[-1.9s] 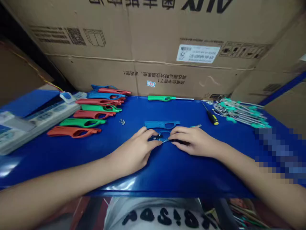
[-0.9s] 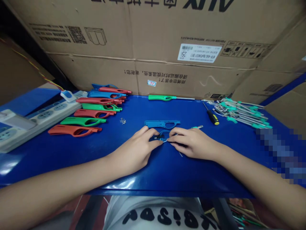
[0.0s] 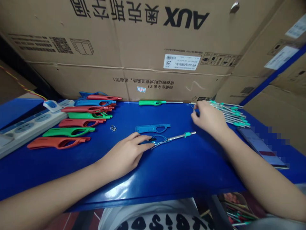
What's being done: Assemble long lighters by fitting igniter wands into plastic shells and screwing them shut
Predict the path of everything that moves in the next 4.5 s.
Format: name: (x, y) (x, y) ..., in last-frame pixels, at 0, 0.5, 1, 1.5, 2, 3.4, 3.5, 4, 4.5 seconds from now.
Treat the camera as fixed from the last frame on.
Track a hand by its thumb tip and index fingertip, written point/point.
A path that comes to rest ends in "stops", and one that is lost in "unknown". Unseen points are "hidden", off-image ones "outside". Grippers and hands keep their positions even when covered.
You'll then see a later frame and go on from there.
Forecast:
black and yellow screwdriver: (200, 120) (200, 120) (200, 120) (193, 118) (175, 107) (194, 115) (196, 114) (205, 120) hidden
small green plastic trigger: hidden hidden hidden (196, 120) (195, 131) (195, 131) (195, 131) (195, 131) (183, 124)
left hand: (141, 148)/(155, 146) (144, 146)/(155, 138) (137, 151)/(153, 141) (145, 149)/(158, 141) (147, 149)/(159, 141) (147, 149)/(158, 144) stops
right hand: (195, 112)/(195, 110) (214, 122)/(213, 122) (208, 119)/(208, 119) (197, 123)/(196, 121) (186, 120)/(181, 114) (188, 117)/(190, 116) (193, 117)/(192, 114) (194, 127)/(192, 123) (180, 129)/(176, 123)

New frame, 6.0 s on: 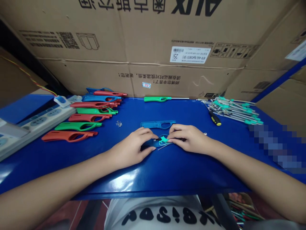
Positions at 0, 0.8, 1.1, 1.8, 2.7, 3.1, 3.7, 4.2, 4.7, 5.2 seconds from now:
metal igniter wand with green collar: (205, 134) (205, 134) (205, 134) (205, 134) (205, 134) (195, 137) (180, 141) (187, 138) (193, 137) (193, 137)
left hand: (155, 147)/(161, 140) (154, 148)/(160, 141) (154, 147)/(161, 139) (154, 148)/(163, 139) (155, 149)/(165, 140) (155, 148)/(167, 141) (147, 150)/(166, 142) (153, 149)/(165, 142) (154, 146)/(163, 140) (154, 145)/(162, 136)
right hand: (169, 141)/(167, 143) (171, 143)/(167, 142) (171, 143)/(168, 142) (170, 145)/(169, 144) (167, 144)/(167, 145) (169, 139)/(169, 141) (176, 146)/(174, 146) (179, 138)/(180, 136) (229, 111)/(229, 111) (226, 113)/(224, 112)

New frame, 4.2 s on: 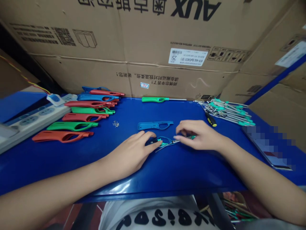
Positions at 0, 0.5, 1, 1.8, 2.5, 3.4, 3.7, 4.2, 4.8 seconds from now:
blue lighter shell base half: (156, 141) (158, 142) (158, 142) (148, 149) (159, 143) stops
metal igniter wand with green collar: (184, 139) (204, 136) stops
clear lighter gas tank: hidden hidden hidden (161, 143) (157, 140) (153, 139) (153, 139) stops
left hand: (151, 149)/(163, 143) (152, 146)/(161, 140) (152, 146)/(160, 137) (162, 154)/(166, 141) (160, 147)/(160, 144) (159, 140)/(157, 142) (158, 142)/(156, 141) (158, 144)/(156, 142) (158, 145)/(156, 143)
right hand: (177, 138)/(177, 136) (224, 112)/(224, 113) (222, 115)/(219, 113) (166, 145)/(165, 140) (166, 147)/(160, 133) (165, 139)/(163, 139) (165, 139)/(166, 140) (165, 139)/(164, 142) (165, 141)/(165, 142)

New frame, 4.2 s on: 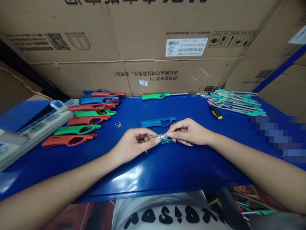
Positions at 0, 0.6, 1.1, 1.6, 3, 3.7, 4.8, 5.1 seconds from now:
clear lighter gas tank: (157, 138) (156, 139) (156, 140) (156, 140) (156, 140) (157, 138) (150, 142) (151, 141)
left hand: (160, 142)/(159, 140) (161, 142)/(159, 140) (160, 144)/(159, 141) (161, 144)/(159, 142) (163, 143)/(159, 142) (162, 142)/(158, 140) (153, 145)/(154, 140) (154, 143)/(156, 141)
right hand: (167, 136)/(167, 139) (168, 138)/(169, 140) (167, 137)/(169, 140) (165, 139)/(169, 141) (163, 137)/(168, 139) (163, 135)/(168, 136) (168, 124)/(168, 129) (168, 125)/(169, 130)

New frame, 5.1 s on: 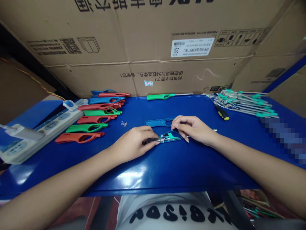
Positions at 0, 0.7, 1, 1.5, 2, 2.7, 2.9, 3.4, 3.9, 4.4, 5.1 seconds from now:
metal igniter wand with green collar: (215, 130) (215, 130) (209, 130) (208, 130) (211, 130) (212, 127) (212, 127) hidden hidden hidden hidden
left hand: (158, 142)/(161, 141) (158, 142)/(161, 142) (158, 144)/(160, 143) (158, 143)/(157, 143) (158, 142)/(159, 143) (162, 151)/(171, 142) (161, 151)/(171, 143) (162, 150)/(170, 143) (162, 150)/(172, 141) (160, 145)/(171, 141) (159, 145)/(171, 142)
right hand: (173, 125)/(173, 130) (171, 131)/(168, 134) (171, 139)/(165, 140) (173, 145)/(164, 145) (176, 139)/(168, 139) (178, 140)/(174, 138) (178, 139)/(174, 137) (177, 138)/(175, 136) (177, 139)/(174, 137) (181, 137)/(174, 137) (179, 135)/(177, 140)

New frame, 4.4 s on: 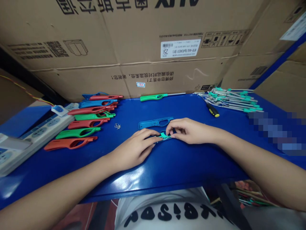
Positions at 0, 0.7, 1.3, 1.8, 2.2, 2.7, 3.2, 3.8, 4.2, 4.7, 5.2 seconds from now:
blue lighter shell cover half: (156, 123) (156, 123) (159, 125) (156, 129) (159, 133) (159, 136) (160, 135) (160, 136) (158, 135) (157, 130) (158, 123)
blue lighter shell base half: (160, 139) (160, 138) (159, 138) (159, 139) (159, 139) (159, 140) (159, 139) (159, 140) (158, 138) (157, 134) (158, 126)
metal igniter wand with green collar: hidden hidden hidden hidden hidden (205, 127) (204, 126) (205, 126) (206, 124) (208, 121) hidden
left hand: (154, 146)/(165, 141) (153, 145)/(165, 141) (153, 143)/(161, 138) (150, 137)/(156, 126) (153, 142)/(155, 132) (153, 143)/(156, 135) (154, 142)/(157, 133) (153, 144)/(156, 135) (153, 141)/(155, 133) (152, 138)/(154, 131) (147, 130)/(148, 126)
right hand: (174, 136)/(168, 136) (172, 135)/(171, 139) (172, 126)/(168, 127) (166, 125)/(166, 123) (167, 140)/(162, 130) (167, 142)/(163, 132) (166, 141)/(162, 131) (167, 142)/(161, 131) (168, 140)/(165, 135) (168, 133)/(168, 129) (171, 127)/(172, 124)

